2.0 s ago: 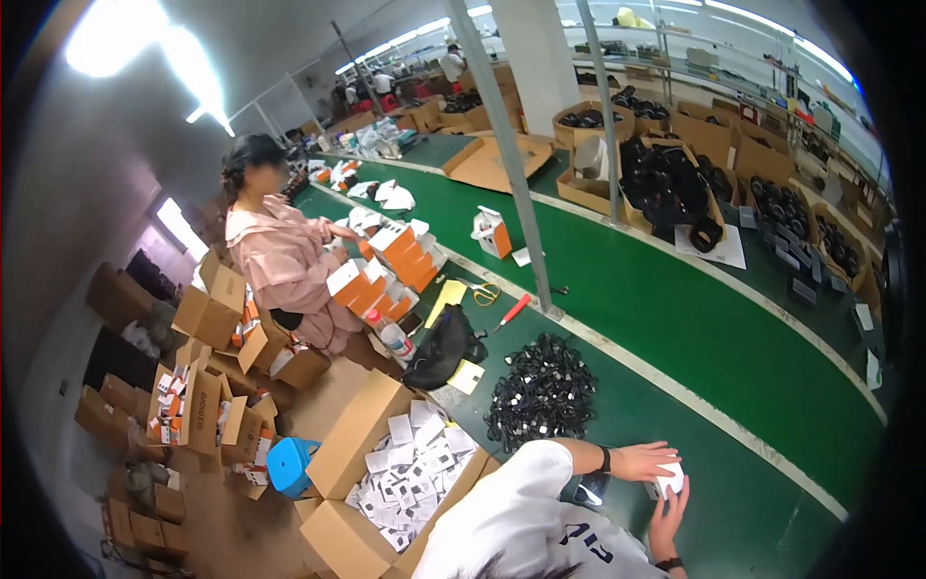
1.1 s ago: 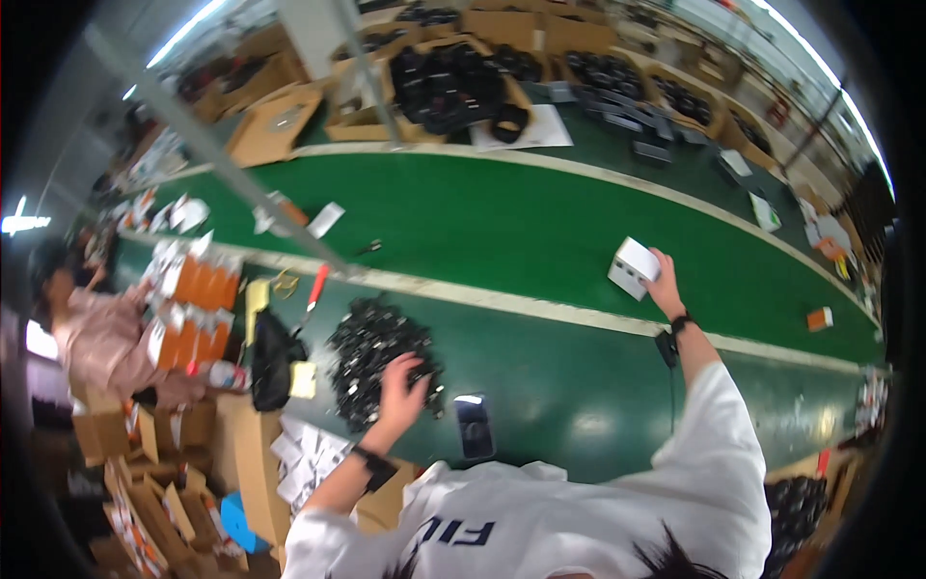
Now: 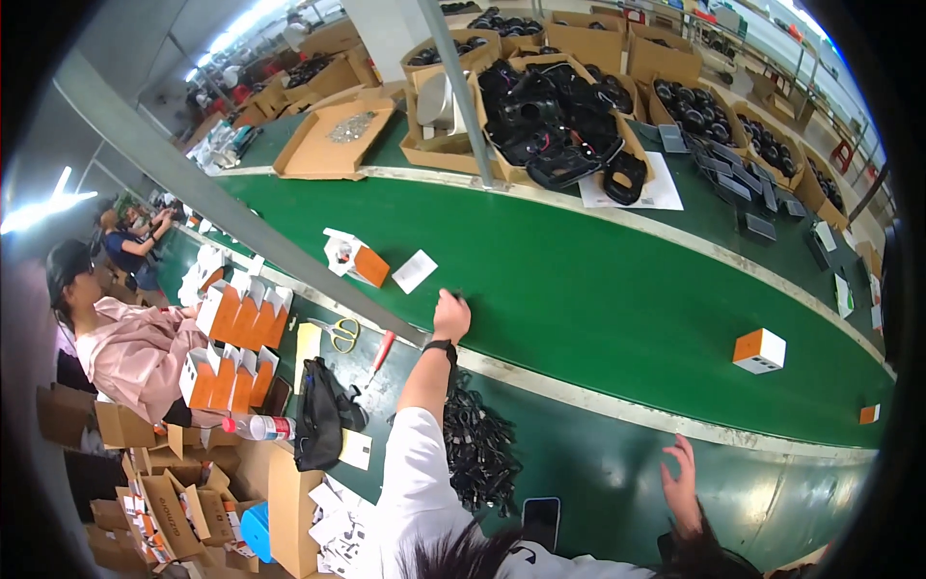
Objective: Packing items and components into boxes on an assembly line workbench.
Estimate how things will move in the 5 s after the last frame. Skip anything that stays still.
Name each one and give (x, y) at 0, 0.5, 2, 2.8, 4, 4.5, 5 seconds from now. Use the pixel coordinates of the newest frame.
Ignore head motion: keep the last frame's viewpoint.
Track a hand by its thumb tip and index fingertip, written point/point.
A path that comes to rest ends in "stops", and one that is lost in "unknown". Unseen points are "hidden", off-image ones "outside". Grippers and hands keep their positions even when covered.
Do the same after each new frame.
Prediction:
orange and white product box: (357, 259) (357, 259) (357, 259) (402, 267) (655, 525) (662, 516) (668, 515)
coiled black cable: (456, 297) hidden (492, 435) (620, 427) (651, 551) (669, 532) (664, 519)
left hand: (460, 298)/(448, 296) (452, 268)/(426, 271) (497, 438)/(509, 421) (421, 274)/(401, 271) (622, 541)/(649, 522) (639, 504)/(638, 501) (648, 514)/(653, 506)
right hand: (664, 469)/(668, 453) (637, 444)/(636, 428) (543, 474)/(533, 452) (619, 440)/(613, 428) (647, 557)/(653, 549) (657, 539)/(668, 533) (660, 524)/(665, 513)

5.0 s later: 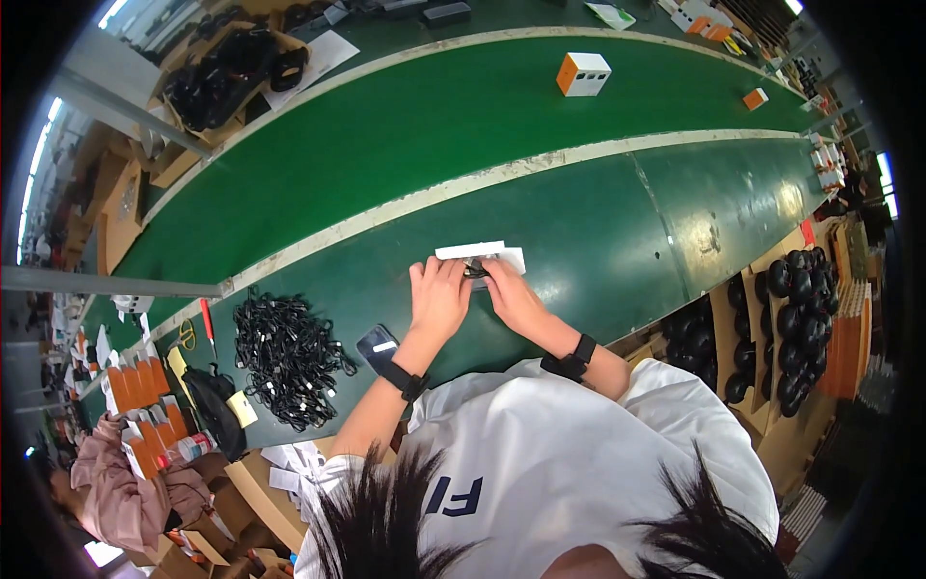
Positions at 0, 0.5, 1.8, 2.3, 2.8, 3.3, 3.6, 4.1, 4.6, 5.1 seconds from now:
coiled black cable: (476, 269) (474, 254) (459, 262) (465, 264) (466, 263) (459, 260) (465, 260) (475, 260) (469, 265) hidden
left hand: (465, 279)/(463, 268) (472, 272)/(470, 265) (458, 281)/(457, 271) (454, 271)/(449, 262) (452, 277)/(445, 261) (444, 282)/(440, 261) (456, 292)/(451, 270) (466, 280)/(466, 269) (451, 275)/(427, 253) (467, 296)/(462, 269)
right hand: (488, 279)/(483, 266) (487, 265)/(483, 247) (484, 267)/(483, 262) (486, 270)/(471, 260) (475, 283)/(470, 272) (464, 278)/(464, 271) (471, 285)/(476, 285) (500, 266)/(507, 240) (485, 282)/(493, 245) (492, 294)/(487, 265)

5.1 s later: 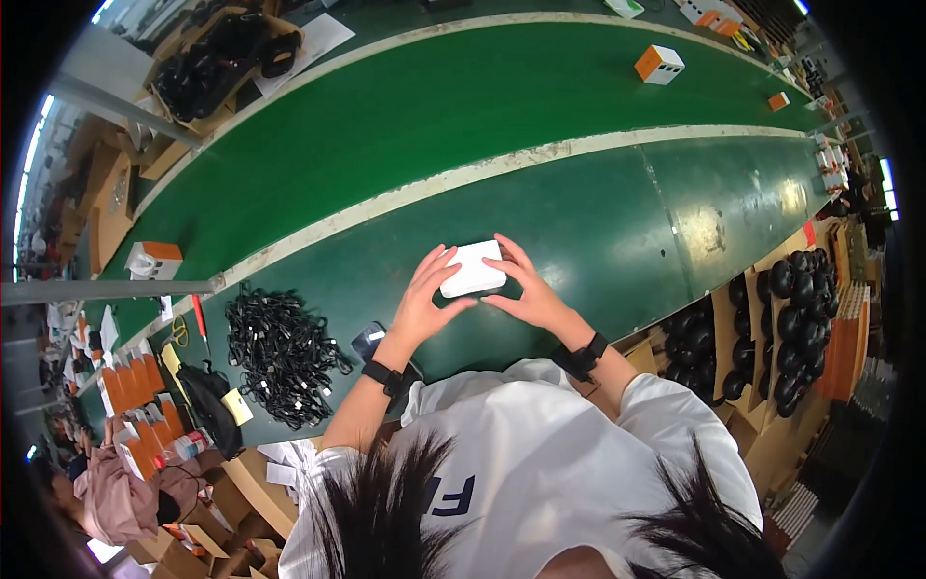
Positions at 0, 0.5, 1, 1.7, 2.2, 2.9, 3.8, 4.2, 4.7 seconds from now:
orange and white product box: (472, 269) (466, 262) (449, 227) (428, 72) stops
coiled black cable: hidden hidden hidden (145, 281) (145, 281) (147, 270) (135, 263) (129, 259) (147, 278)
small white printed card: hidden hidden hidden (127, 275) (127, 275) (127, 275) (139, 265) (134, 247) (161, 273)
left hand: (465, 295)/(460, 268) (464, 295)/(469, 270) (433, 290)/(420, 261) (191, 334)/(188, 337) (193, 294)/(186, 301) (180, 272)/(175, 277) (171, 253)/(164, 275) (160, 260)/(162, 271) (200, 284)/(187, 287)
right hand: (492, 293)/(487, 263) (492, 288)/(486, 267) (495, 232)/(483, 188) (540, 124)/(521, 97) (543, 230)/(523, 204) unknown

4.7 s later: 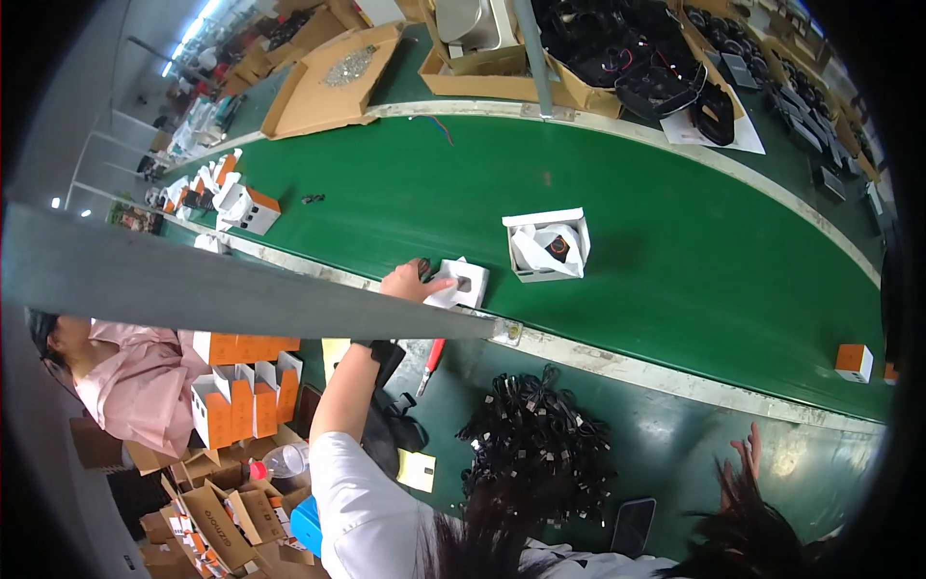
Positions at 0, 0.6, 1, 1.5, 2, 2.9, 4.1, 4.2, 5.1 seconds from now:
orange and white product box: (547, 245) (547, 245) (547, 245) (547, 245) (547, 245) (547, 245) (698, 436) (697, 444) (699, 460)
coiled black cable: (424, 269) (445, 271) (448, 278) (446, 276) (419, 314) (359, 404) (707, 561) (714, 556) (719, 555)
small white printed card: (460, 282) (481, 289) (484, 291) (486, 290) (488, 292) (415, 380) hidden hidden hidden
white paper leaflet: (446, 294) (467, 291) (470, 289) (471, 286) (472, 287) (383, 360) hidden hidden hidden
left hand: (454, 287)/(423, 268) (473, 288)/(437, 273) (481, 288)/(446, 281) (475, 287)/(438, 276) (480, 289)/(442, 282) (383, 382)/(375, 392) (681, 506)/(671, 488) (685, 504)/(677, 484) (682, 497)/(690, 478)
right hand: (729, 469)/(735, 448) (723, 483)/(731, 462) (720, 491)/(729, 471) (718, 498)/(728, 477) (663, 440)/(662, 424) (590, 361)/(586, 337) (746, 454)/(742, 436) (742, 463)/(740, 445) (709, 510)/(740, 486)

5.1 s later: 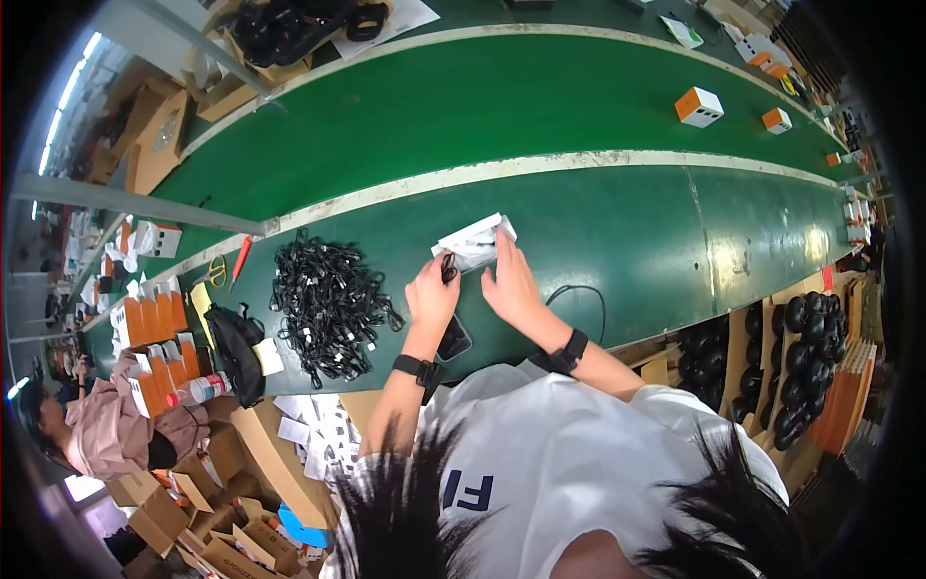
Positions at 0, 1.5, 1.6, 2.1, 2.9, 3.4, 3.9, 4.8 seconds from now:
orange and white product box: (475, 245) (466, 215) (466, 211) (466, 217) (464, 227) (473, 235) (470, 231) (509, 125)
coiled black cable: (449, 266) (477, 208) (482, 214) (480, 231) (433, 248) (435, 247) (448, 263) (390, 302)
left hand: (455, 271)/(446, 251) (466, 217)/(477, 198) (466, 220)/(480, 200) (463, 238)/(475, 218) (456, 241)/(442, 234) (469, 247)/(443, 226) (460, 260)/(459, 243) (407, 287)/(406, 287)
right hand: (493, 270)/(502, 231) (485, 247)/(479, 238) (486, 247)/(478, 238) (484, 249)/(476, 240) (488, 237)/(487, 220) (492, 242)/(481, 219) (495, 245)/(481, 231) (525, 137)/(520, 101)

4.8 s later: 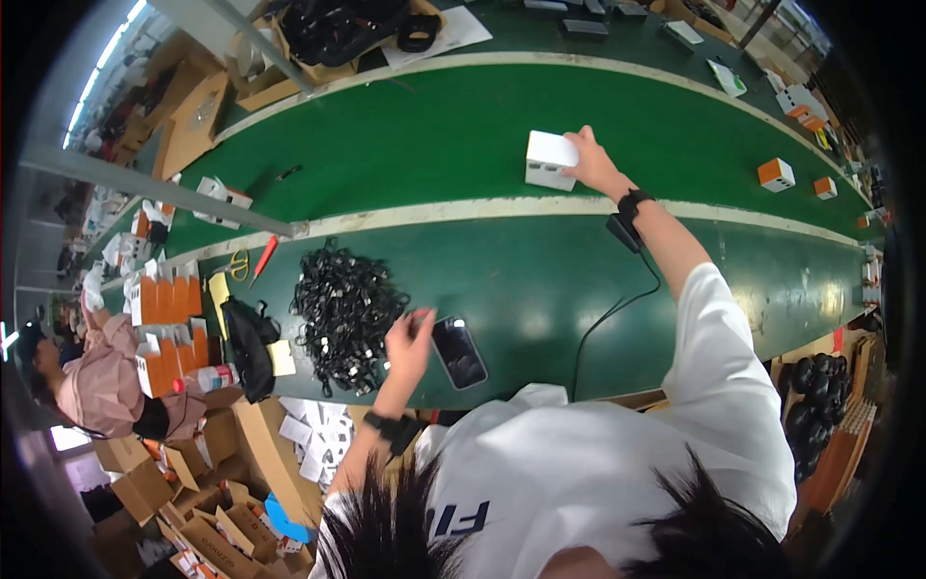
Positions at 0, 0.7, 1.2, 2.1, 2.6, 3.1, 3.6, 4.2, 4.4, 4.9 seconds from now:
orange and white product box: (551, 159) (632, 139) stops
orange and white product box: (221, 203) (221, 203) (221, 203) (169, 262) (510, 290) (575, 305) (575, 295) (566, 278) (565, 280) (558, 281)
coiled black cable: (412, 327) (412, 237) (359, 170) (433, 185) (586, 359) (577, 326) hidden hidden hidden hidden
coiled black cable: (288, 172) (288, 172) (288, 172) (370, 178) (556, 344) (590, 314) (584, 306) (590, 280) (586, 294) (568, 312)
left hand: (432, 314)/(431, 313) (419, 235)/(422, 218) (221, 236)/(222, 240) (156, 292)/(163, 297) (474, 292)/(473, 300) (544, 314)/(537, 291) (544, 310)/(539, 302) (536, 292)/(530, 272) (551, 292)/(552, 279) (547, 316)/(544, 287)
right hand: (567, 176)/(566, 138) (432, 262)/(418, 243) (357, 176)/(367, 175) (428, 199)/(440, 198) (564, 358)/(569, 360) (579, 325)/(583, 320) (576, 300)/(567, 292) (569, 278)/(568, 274) (579, 283)/(575, 278) (560, 284)/(560, 285)

